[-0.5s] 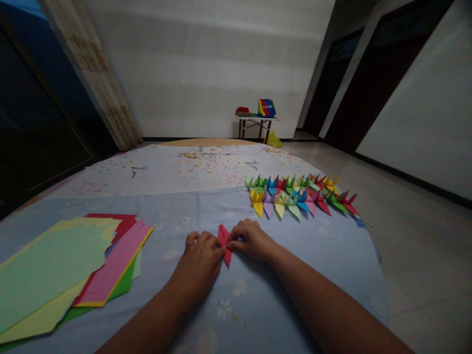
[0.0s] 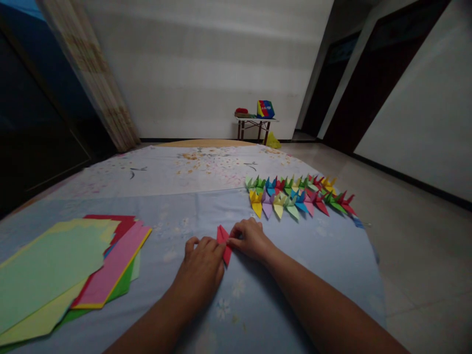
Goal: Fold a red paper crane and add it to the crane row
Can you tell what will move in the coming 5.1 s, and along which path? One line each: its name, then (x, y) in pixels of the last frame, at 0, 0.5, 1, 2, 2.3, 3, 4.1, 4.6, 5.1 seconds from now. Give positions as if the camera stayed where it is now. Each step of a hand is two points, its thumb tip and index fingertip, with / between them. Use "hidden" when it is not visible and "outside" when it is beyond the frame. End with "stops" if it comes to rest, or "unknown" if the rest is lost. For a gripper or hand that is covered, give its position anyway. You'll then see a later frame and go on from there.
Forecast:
red paper crane: (224, 244) (225, 242) (222, 238) (220, 235) (225, 239) stops
left hand: (219, 261)/(228, 251) (219, 261)/(229, 247) (228, 259)/(224, 246) (218, 233)/(214, 228) (219, 239)/(217, 230) (219, 244)/(219, 239) (220, 244)/(222, 241) (220, 250)/(228, 246) (218, 254)/(231, 245)
right hand: (227, 241)/(232, 240) (229, 240)/(233, 242) (231, 238)/(229, 239) (226, 232)/(227, 218) (228, 238)/(225, 223) (226, 240)/(227, 233) (234, 242)/(230, 239) (235, 240)/(228, 242) (228, 242)/(230, 240)

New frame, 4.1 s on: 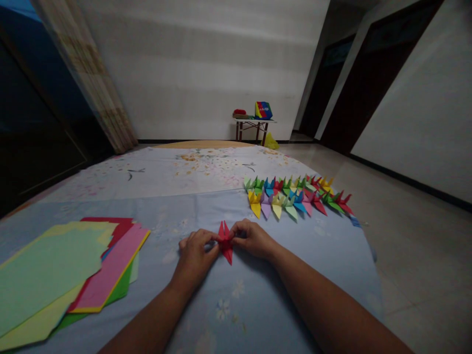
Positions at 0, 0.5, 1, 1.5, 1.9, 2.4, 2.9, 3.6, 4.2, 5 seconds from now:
red paper crane: (225, 241) (226, 242) (226, 242) (226, 243) (226, 242) (226, 243) (226, 242) (227, 243) (225, 243) (215, 231)
left hand: (220, 245)/(222, 243) (220, 251)/(227, 247) (218, 255)/(230, 246) (221, 257)/(229, 245) (226, 261)/(231, 248) (226, 268)/(232, 251) (230, 277)/(235, 256) (224, 254)/(230, 251) (222, 249)/(224, 243) (217, 231)/(215, 232)

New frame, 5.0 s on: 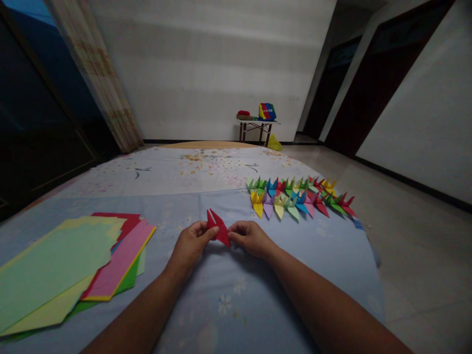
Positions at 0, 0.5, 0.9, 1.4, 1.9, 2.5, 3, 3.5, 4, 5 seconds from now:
red paper crane: (218, 228) (219, 230) (218, 229) (220, 232) (221, 228) (224, 229) (222, 231) (223, 232) (222, 241) (223, 251)
left hand: (221, 228)/(218, 230) (221, 230)/(218, 230) (221, 229)/(219, 227) (223, 230)/(220, 229) (225, 234)/(224, 232) (228, 237)/(227, 231) (225, 232)/(225, 239) (225, 231)/(224, 239) (225, 228)/(226, 232) (229, 235)/(228, 241)
right hand: (228, 236)/(227, 238) (226, 241)/(227, 246) (226, 242)/(227, 246) (225, 237)/(229, 239) (227, 232)/(230, 235) (226, 234)/(231, 235) (226, 230)/(230, 235) (227, 230)/(231, 235) (229, 226)/(229, 234) (232, 230)/(229, 227)

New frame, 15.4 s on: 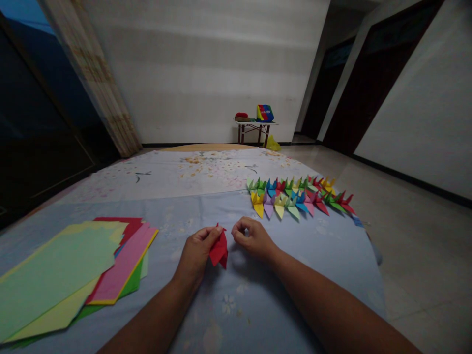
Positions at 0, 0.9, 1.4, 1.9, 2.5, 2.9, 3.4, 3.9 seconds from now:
red paper crane: (219, 248) (224, 240) (227, 231) (225, 230) (225, 229) (223, 233) (226, 226) (223, 223)
left hand: (224, 228)/(225, 235) (225, 231)/(227, 228) (229, 234)/(230, 230) (226, 233)/(227, 229) (223, 229)/(223, 232) (222, 227)/(223, 227) (222, 228)/(221, 231) (223, 228)/(217, 227)
right hand: (234, 232)/(236, 237) (230, 228)/(230, 234) (229, 229)/(232, 235) (229, 229)/(231, 234) (229, 229)/(231, 235) (228, 230)/(230, 234) (232, 225)/(231, 225) (235, 220)/(231, 222)

